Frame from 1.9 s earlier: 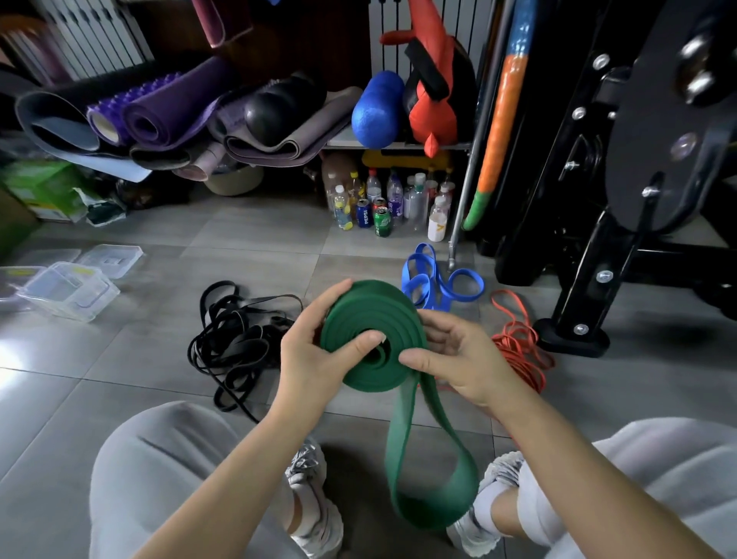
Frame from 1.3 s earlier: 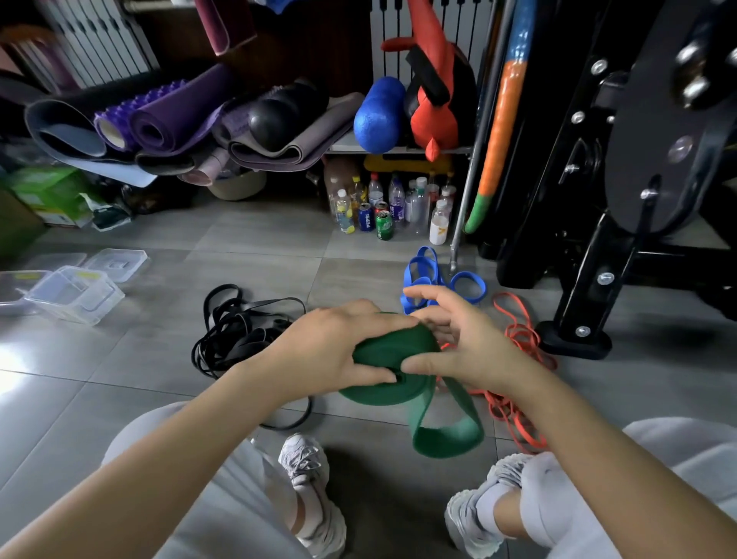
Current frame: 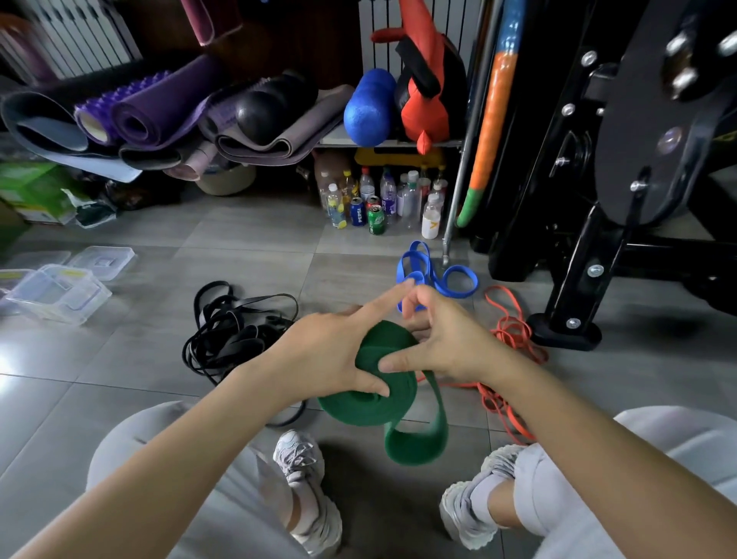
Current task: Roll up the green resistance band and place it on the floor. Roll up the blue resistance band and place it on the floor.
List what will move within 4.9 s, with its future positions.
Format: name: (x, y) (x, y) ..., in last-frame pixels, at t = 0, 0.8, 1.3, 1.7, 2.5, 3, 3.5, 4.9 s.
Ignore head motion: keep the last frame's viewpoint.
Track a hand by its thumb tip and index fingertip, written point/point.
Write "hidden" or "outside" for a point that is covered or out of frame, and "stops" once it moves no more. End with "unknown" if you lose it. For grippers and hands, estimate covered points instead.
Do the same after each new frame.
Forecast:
green resistance band: (374, 383) (372, 351) (360, 380) (358, 389) (351, 264) (365, 302) (359, 332) (359, 329)
blue resistance band: (428, 271) (428, 271) (428, 271) (428, 271) (428, 271) (428, 271) (428, 271) (410, 271)
left hand: (395, 390)/(414, 279) (365, 331)/(346, 290) (394, 365)/(386, 288) (377, 383)/(372, 294) (363, 239)/(328, 215) (356, 289)/(343, 288) (349, 327)/(345, 325) (348, 322)/(340, 314)
right hand: (378, 370)/(398, 317) (405, 351)/(417, 309) (387, 366)/(400, 325) (404, 361)/(422, 334) (354, 253)/(386, 230) (368, 297)/(388, 289) (360, 325)/(370, 316) (412, 318)/(415, 319)

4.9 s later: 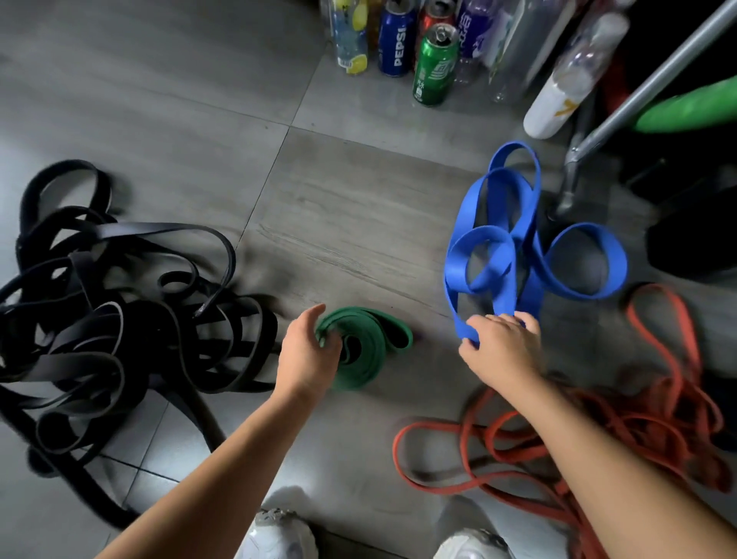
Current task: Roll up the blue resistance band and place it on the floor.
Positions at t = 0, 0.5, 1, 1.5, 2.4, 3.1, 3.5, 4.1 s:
green resistance band: (356, 346) (350, 370) stops
left hand: (332, 331)/(321, 303) outside/(559, 423) unknown
right hand: (472, 340)/(478, 343) outside/(671, 495) unknown

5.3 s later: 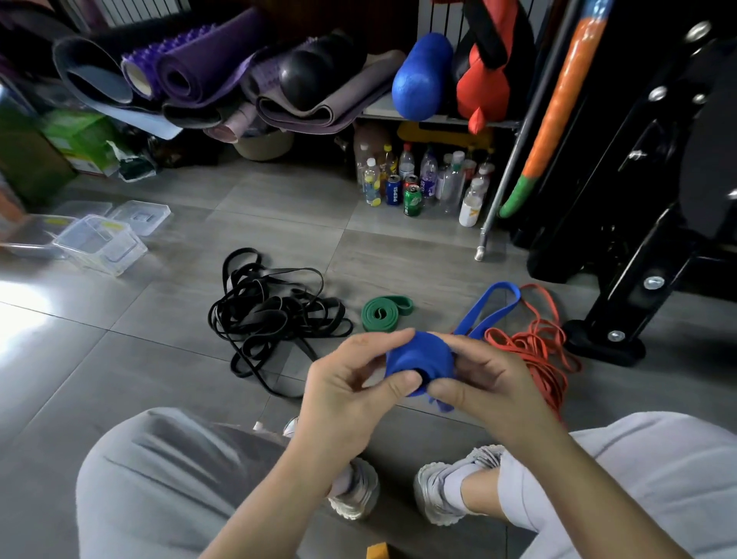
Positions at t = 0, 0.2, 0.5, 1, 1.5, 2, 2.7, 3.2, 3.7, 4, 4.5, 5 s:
blue resistance band: (419, 363) (418, 373) (419, 368) (402, 319) (403, 345) (378, 347) (390, 320) (372, 322) (374, 345) (382, 340) (359, 289) (359, 302)
left hand: (425, 382)/(418, 329) (419, 388)/(413, 355) (408, 386)/(433, 326) (395, 333)/(392, 282) (395, 362)/(384, 316) (371, 365)/(376, 327) (385, 346)/(369, 289) (367, 342)/(369, 284) (376, 370)/(381, 302) (366, 351)/(389, 303) (360, 309)/(341, 257) (345, 316)/(364, 266)
right hand: (423, 389)/(409, 342) (411, 390)/(403, 360) (413, 391)/(402, 358) (415, 345)/(403, 313) (402, 372)/(397, 335) (392, 388)/(389, 329) (389, 353)/(386, 319) (381, 360)/(375, 307) (385, 364)/(373, 329) (385, 358)/(375, 312) (376, 319)/(371, 268) (358, 335)/(355, 280)

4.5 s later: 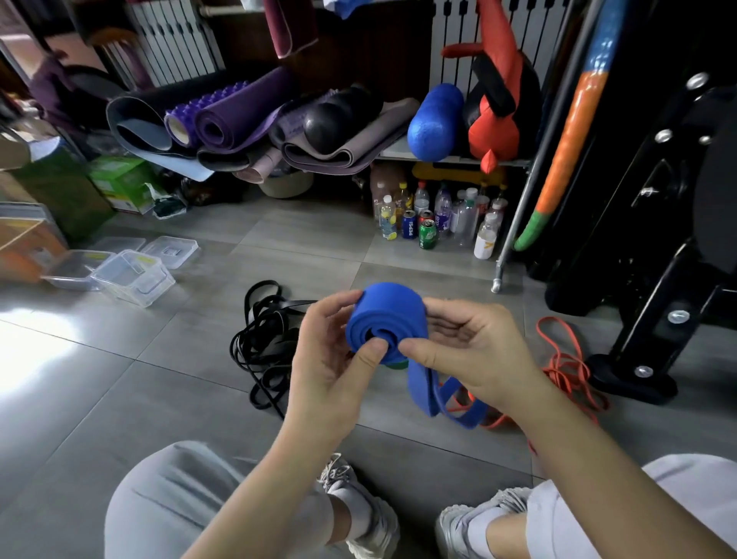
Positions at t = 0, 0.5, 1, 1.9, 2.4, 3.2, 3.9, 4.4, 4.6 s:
blue resistance band: (387, 326) (386, 338) (365, 226) (389, 323) (394, 300) (396, 265) (398, 288) (408, 250) (418, 278)
left hand: (388, 344)/(370, 297) (373, 351)/(391, 305) (353, 238)/(358, 169) (390, 319)/(412, 263) (401, 298)/(383, 258) (392, 272)/(385, 218) (398, 295)/(420, 221) (408, 260)/(393, 200) (425, 291)/(405, 229)
right hand: (403, 354)/(398, 306) (386, 369)/(382, 317) (382, 242)/(378, 192) (404, 344)/(398, 300) (408, 326)/(410, 283) (421, 301)/(420, 248) (434, 325)/(425, 273) (432, 291)/(431, 247) (442, 310)/(435, 272)

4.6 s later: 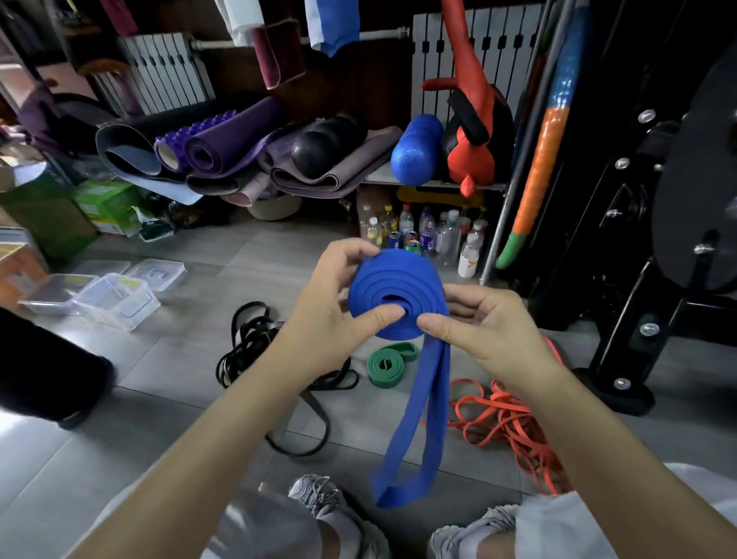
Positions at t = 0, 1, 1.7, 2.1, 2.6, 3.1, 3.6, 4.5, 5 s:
blue resistance band: (397, 296) (400, 348) (394, 385) (387, 354) (390, 409) (380, 366) (383, 370) (391, 421) (393, 361)
left hand: (404, 308)/(384, 251) (411, 348)/(397, 303) (397, 381)/(416, 341) (389, 344)/(382, 308) (414, 416)/(440, 357) (386, 356)/(384, 318) (390, 360)/(387, 322) (415, 427)/(443, 370) (408, 355)/(407, 305)
right hand: (420, 325)/(413, 290) (428, 367)/(418, 326) (422, 414)/(405, 383) (400, 385)/(399, 351) (395, 413)/(395, 388) (417, 405)/(406, 372) (415, 391)/(403, 358) (413, 423)/(405, 360) (435, 377)/(432, 327)

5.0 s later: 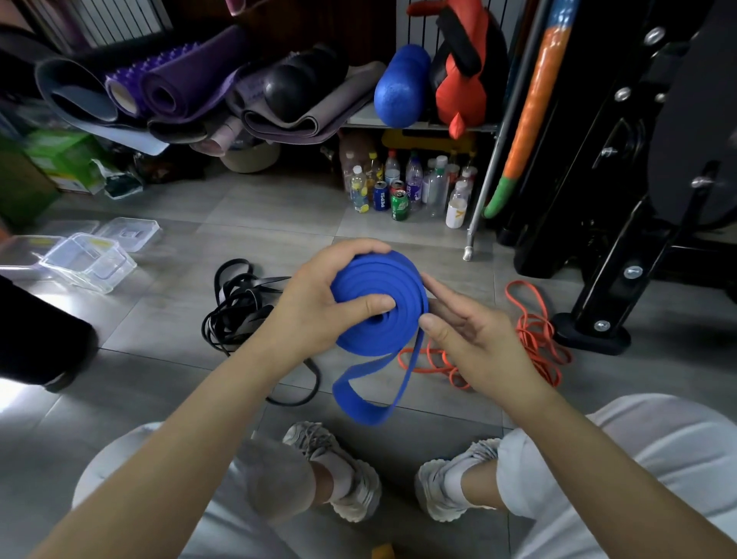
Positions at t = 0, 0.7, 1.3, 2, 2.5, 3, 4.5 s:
blue resistance band: (378, 304) (397, 317) (387, 333) (391, 349) (383, 353) (368, 311) (384, 399)
left hand: (393, 296)/(391, 243) (410, 309)/(393, 266) (409, 333)/(423, 284) (404, 336)/(387, 282) (397, 343)/(394, 295) (357, 301)/(335, 278) (401, 356)/(387, 356)
right hand: (421, 319)/(418, 268) (426, 325)/(421, 296) (422, 341)/(433, 316) (421, 345)/(430, 317) (416, 343)/(436, 334) (394, 332)/(417, 307) (403, 381)/(406, 336)

